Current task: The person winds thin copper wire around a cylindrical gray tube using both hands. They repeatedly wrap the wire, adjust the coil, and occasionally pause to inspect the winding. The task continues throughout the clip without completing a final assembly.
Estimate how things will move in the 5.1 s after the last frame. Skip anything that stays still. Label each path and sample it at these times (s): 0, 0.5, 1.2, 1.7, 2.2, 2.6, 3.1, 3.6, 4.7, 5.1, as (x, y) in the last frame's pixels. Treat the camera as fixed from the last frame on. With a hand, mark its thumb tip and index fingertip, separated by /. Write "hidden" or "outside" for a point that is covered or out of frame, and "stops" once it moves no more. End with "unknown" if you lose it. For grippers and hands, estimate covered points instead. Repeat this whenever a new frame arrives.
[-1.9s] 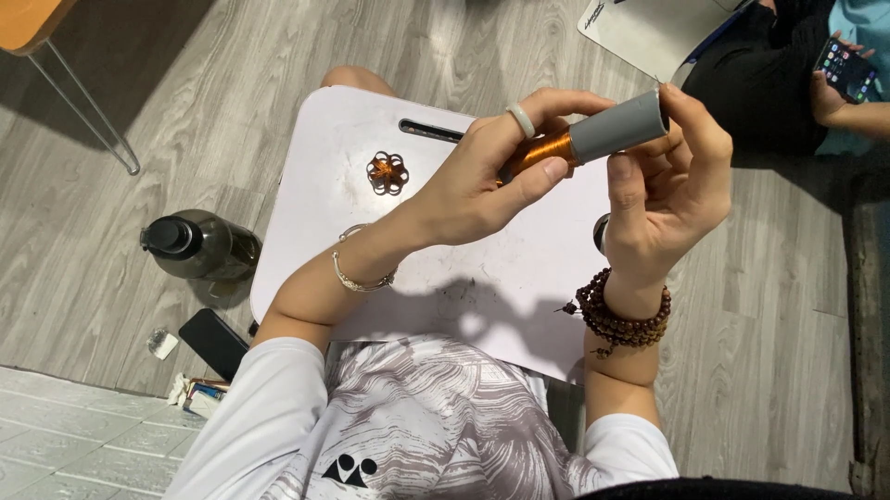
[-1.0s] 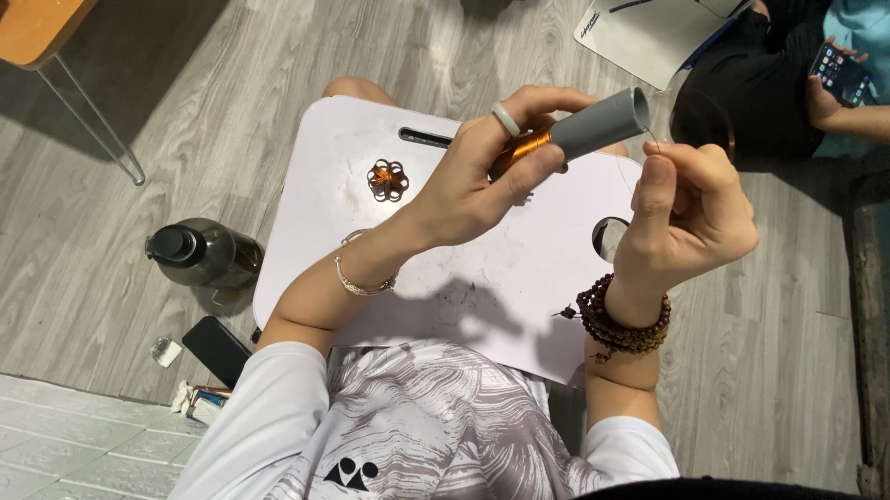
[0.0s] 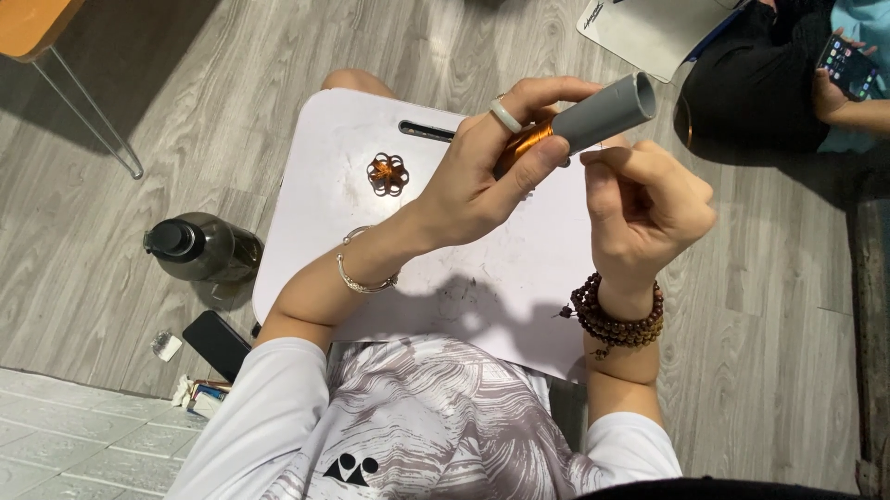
gray tube with copper coil: (581, 124) (583, 131) (588, 125) (586, 112) (560, 129) (568, 192) (576, 202) (578, 200) (567, 143) (572, 146)
thin copper wire: (584, 150) (584, 153) (582, 155) (573, 152) (548, 169) hidden hidden hidden (544, 149) (546, 156)
left hand: (562, 144)/(592, 92) (572, 151)/(603, 107) (563, 157)/(567, 132) (556, 141)/(568, 131) (525, 142)/(521, 153) (549, 186)/(545, 176) (563, 182)/(554, 175) (561, 176)/(553, 171) (533, 138)/(536, 126) (537, 149)/(533, 132)
right hand: (600, 155)/(592, 157) (602, 156)/(599, 159) (578, 160)/(580, 165) (579, 148)/(575, 150) (561, 170)/(553, 184) (564, 194)/(557, 186) (548, 193)/(557, 194) (555, 190)/(559, 193) (557, 176)/(572, 163) (553, 179)/(560, 175)

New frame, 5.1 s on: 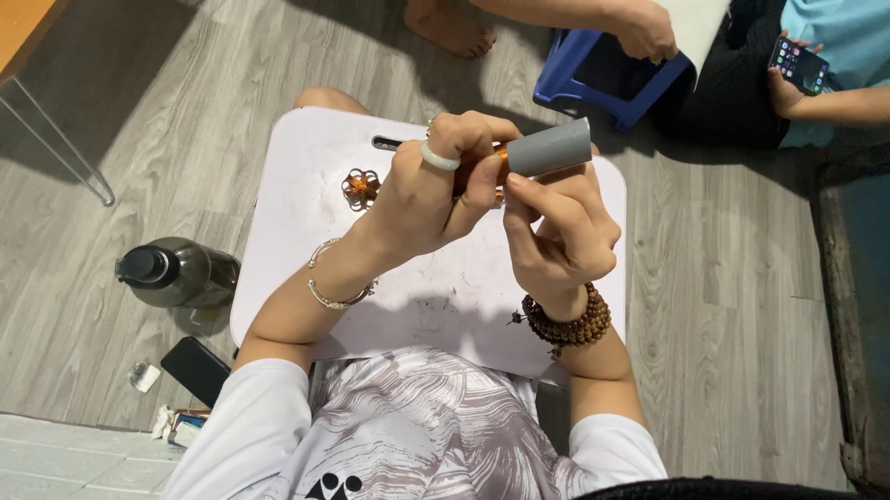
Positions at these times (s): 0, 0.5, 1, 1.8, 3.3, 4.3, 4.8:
gray tube with copper coil: (526, 156) (522, 173) (526, 178) (525, 172) (537, 189) (519, 126) (510, 138)
thin copper wire: (503, 167) (499, 190) (504, 196) (506, 193) hidden (508, 167) (497, 163)
left hand: (493, 161)/(488, 144) (494, 166)/(484, 163) (504, 180)/(507, 139) (499, 162)/(546, 135) (534, 200)/(549, 158) (503, 140)/(502, 120) (487, 131)/(494, 127)
right hand: (513, 188)/(518, 184) (506, 196)/(506, 206) (522, 192)/(515, 206) (520, 185)/(513, 201) (555, 163)/(557, 172) (530, 174)/(519, 179) (512, 170)/(500, 171)

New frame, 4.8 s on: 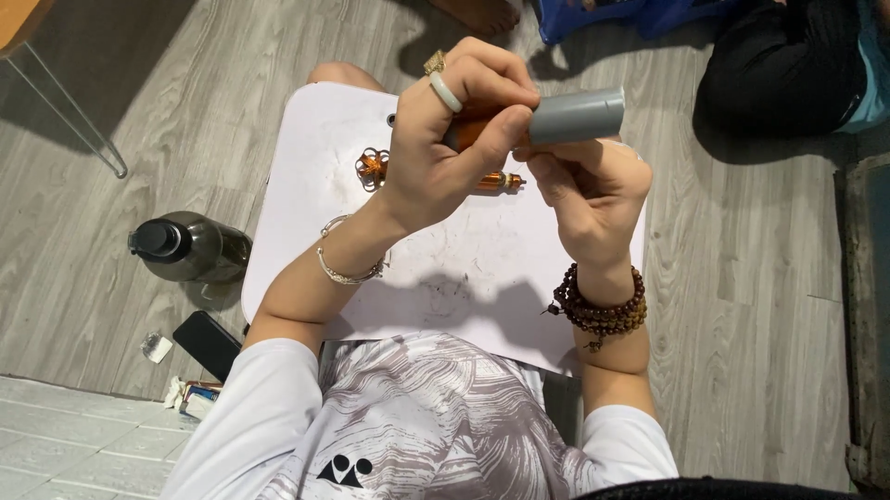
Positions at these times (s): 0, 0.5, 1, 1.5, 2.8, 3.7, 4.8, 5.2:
gray tube with copper coil: (542, 121) (533, 186) (547, 114) (538, 91) (534, 107) (524, 123) (527, 139) (505, 173)
thin copper wire: (523, 147) (540, 156) (554, 117) (520, 129) (518, 136) (510, 142) (508, 140) (508, 159)
left hand: (519, 113)/(526, 108) (547, 175)/(526, 172) (549, 109)/(548, 96) (519, 77)/(528, 76) (520, 91)/(517, 81) (509, 92)/(525, 82) (529, 134)/(526, 124) (517, 179)/(496, 165)
right hand: (539, 156)/(525, 156) (555, 146)/(555, 150) (570, 120)/(563, 126) (534, 137)/(527, 139) (525, 154)/(549, 181) (524, 178)/(509, 162) (520, 161)/(542, 179) (513, 154)/(510, 157)

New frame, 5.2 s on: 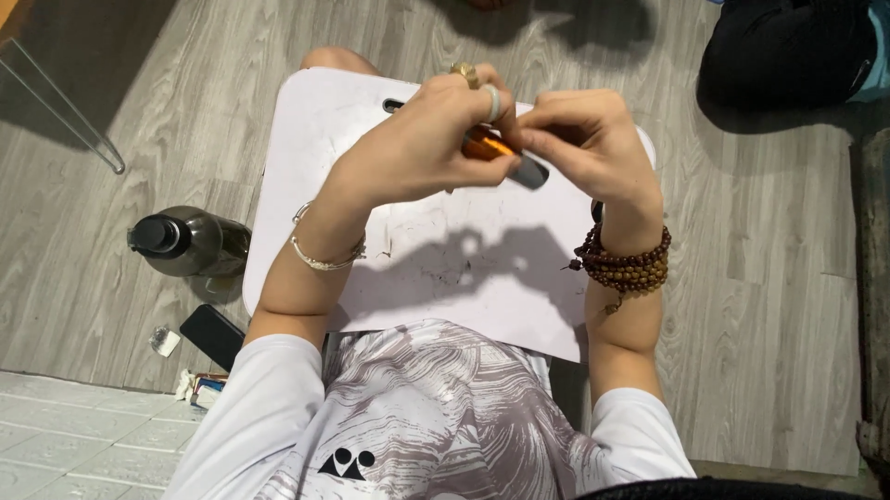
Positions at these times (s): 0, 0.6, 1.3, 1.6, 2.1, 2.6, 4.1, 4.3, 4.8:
gray tube with copper coil: (506, 157) (538, 59) (533, 100) (534, 111) (508, 140) (531, 63) (516, 92) (517, 89) (524, 90)
thin copper wire: (509, 142) (524, 110) (525, 110) (523, 113) (517, 117) (534, 102) (526, 101) (523, 116) (529, 111)
left hand: (519, 163)/(496, 148) (531, 70)/(545, 34) (538, 107)/(526, 79) (535, 119)/(531, 91) (516, 161)/(512, 143) (534, 80)/(541, 43) (509, 98)/(513, 77) (518, 101)/(525, 65) (542, 101)/(525, 74)
right hand: (515, 136)/(512, 139) (541, 116)/(521, 120) (536, 134)/(527, 121) (534, 127)/(538, 145) (526, 113)/(514, 124) (550, 105)/(536, 115) (545, 123)/(538, 104) (529, 135)/(524, 136) (526, 130)/(523, 149)

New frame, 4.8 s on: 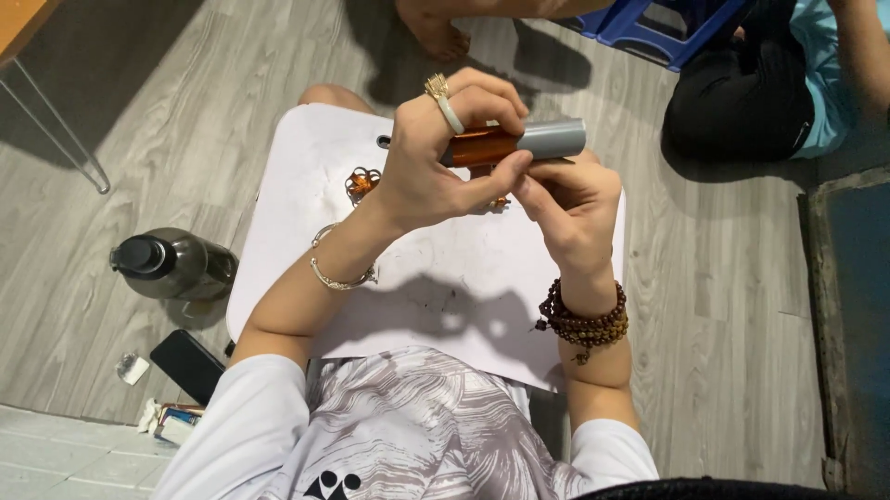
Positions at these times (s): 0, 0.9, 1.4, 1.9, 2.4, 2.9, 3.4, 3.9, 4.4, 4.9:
gray tube with copper coil: (515, 142) (512, 121) (519, 136) (519, 139) (520, 136) (532, 134) (528, 132) (535, 132) (531, 117) (542, 141)
thin copper wire: (517, 158) (509, 155) (515, 156) (516, 158) (518, 153) (521, 155) (524, 154) (526, 150) (533, 138) (535, 164)
left hand: (530, 152)/(515, 128) (510, 108)/(501, 115) (524, 129)/(508, 122) (520, 133)/(509, 121) (526, 147)/(517, 121) (521, 128)/(528, 117) (523, 133)/(518, 117) (519, 114)/(537, 115) (528, 133)/(537, 100) (524, 151)/(547, 138)
right hand: (514, 175)/(511, 191) (526, 164)/(517, 172) (526, 163)/(526, 180) (523, 164)/(518, 171) (522, 161)/(522, 169) (534, 156)/(538, 181) (539, 157)/(530, 169) (537, 158)/(534, 174) (546, 149)/(533, 161) (545, 167)/(538, 180)

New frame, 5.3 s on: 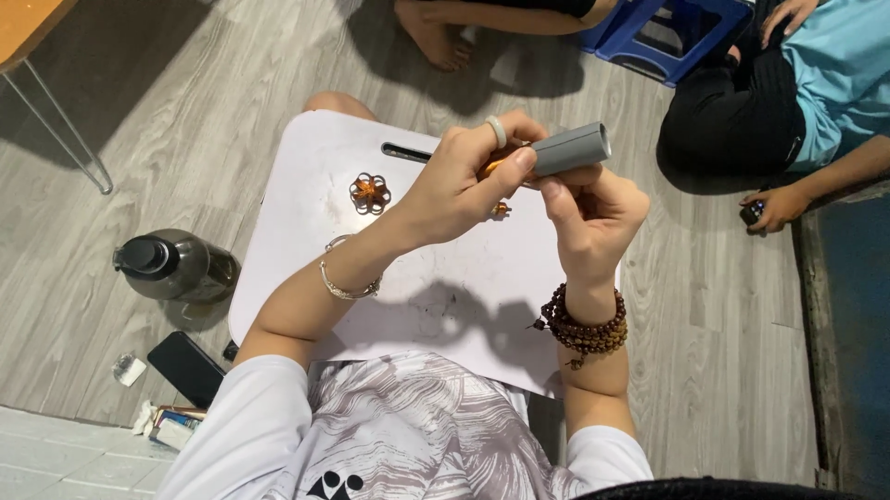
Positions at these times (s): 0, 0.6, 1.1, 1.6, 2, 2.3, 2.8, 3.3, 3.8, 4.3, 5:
thin copper wire: (534, 175) (533, 179) (542, 155) (536, 185) (532, 171) (536, 163) (537, 173) (541, 156) (539, 161) (553, 164) (548, 173)
left hand: (526, 158)/(551, 155) (533, 161)/(551, 147) (535, 161)/(565, 134) (528, 157)/(564, 148) (540, 160)/(562, 151) (537, 145)/(561, 121) (533, 157)/(563, 133) (550, 157)/(568, 108) (543, 158)/(571, 124) (523, 145)/(567, 141) (524, 155)/(564, 143)
right hand: (546, 176)/(542, 192) (541, 181)/(541, 195) (549, 168)/(543, 191) (542, 180)/(543, 201) (549, 181)/(547, 200) (547, 162)/(542, 183) (544, 169)/(537, 188) (550, 159)/(541, 181) (548, 165)/(540, 185) (565, 155)/(554, 175) (558, 172)/(548, 175)

